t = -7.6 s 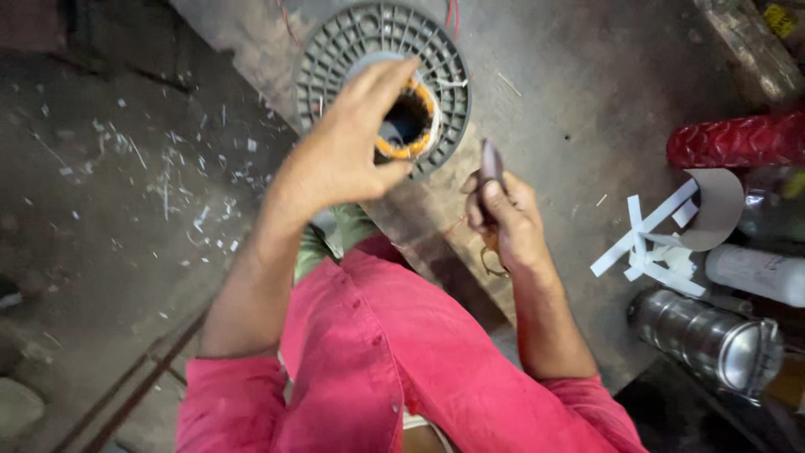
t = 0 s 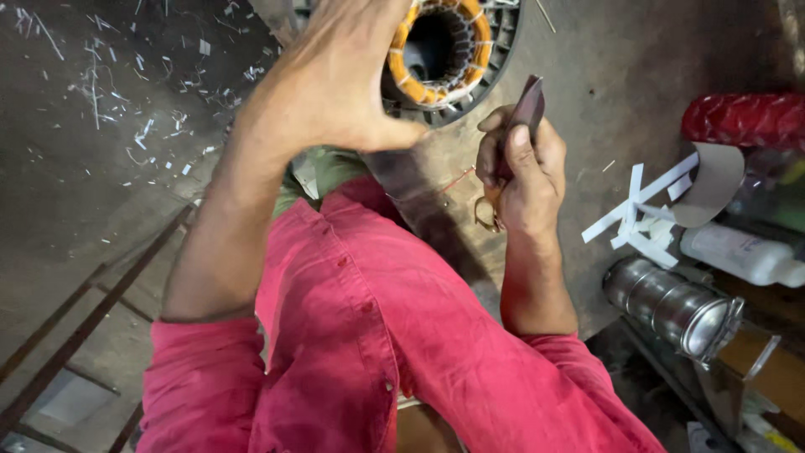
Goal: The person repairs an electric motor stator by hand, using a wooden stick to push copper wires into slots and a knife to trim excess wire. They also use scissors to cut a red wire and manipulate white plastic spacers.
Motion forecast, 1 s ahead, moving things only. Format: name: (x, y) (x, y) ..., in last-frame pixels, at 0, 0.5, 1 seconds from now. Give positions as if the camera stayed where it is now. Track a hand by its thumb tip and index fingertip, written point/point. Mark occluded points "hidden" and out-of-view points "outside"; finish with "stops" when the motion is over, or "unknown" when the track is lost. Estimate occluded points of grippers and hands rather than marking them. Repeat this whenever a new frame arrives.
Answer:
scissors with brass handles: (509, 154) (480, 161) (480, 156)
right hand: (519, 124)/(487, 121) (479, 143)/(453, 141) (471, 144)/(452, 140)

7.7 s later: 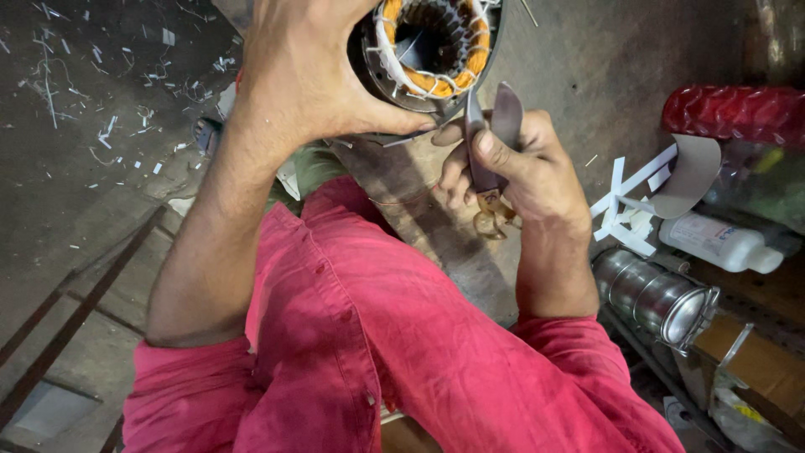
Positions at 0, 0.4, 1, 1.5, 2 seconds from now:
motor stator with copper windings: (425, 45) (417, 45) (408, 46) (439, 5) (439, 5)
scissors with brass handles: (489, 170) (481, 174) (468, 146) (521, 172) (559, 234)
left hand: (413, 114)/(393, 4) (409, 113)/outside (412, 113)/outside (407, 113)/outside (417, 38)/(409, 24)
right hand: (477, 132)/(441, 139) (472, 139)/(444, 153) (489, 99)/(457, 130) (513, 131)/(501, 144) (491, 72)/(498, 58)

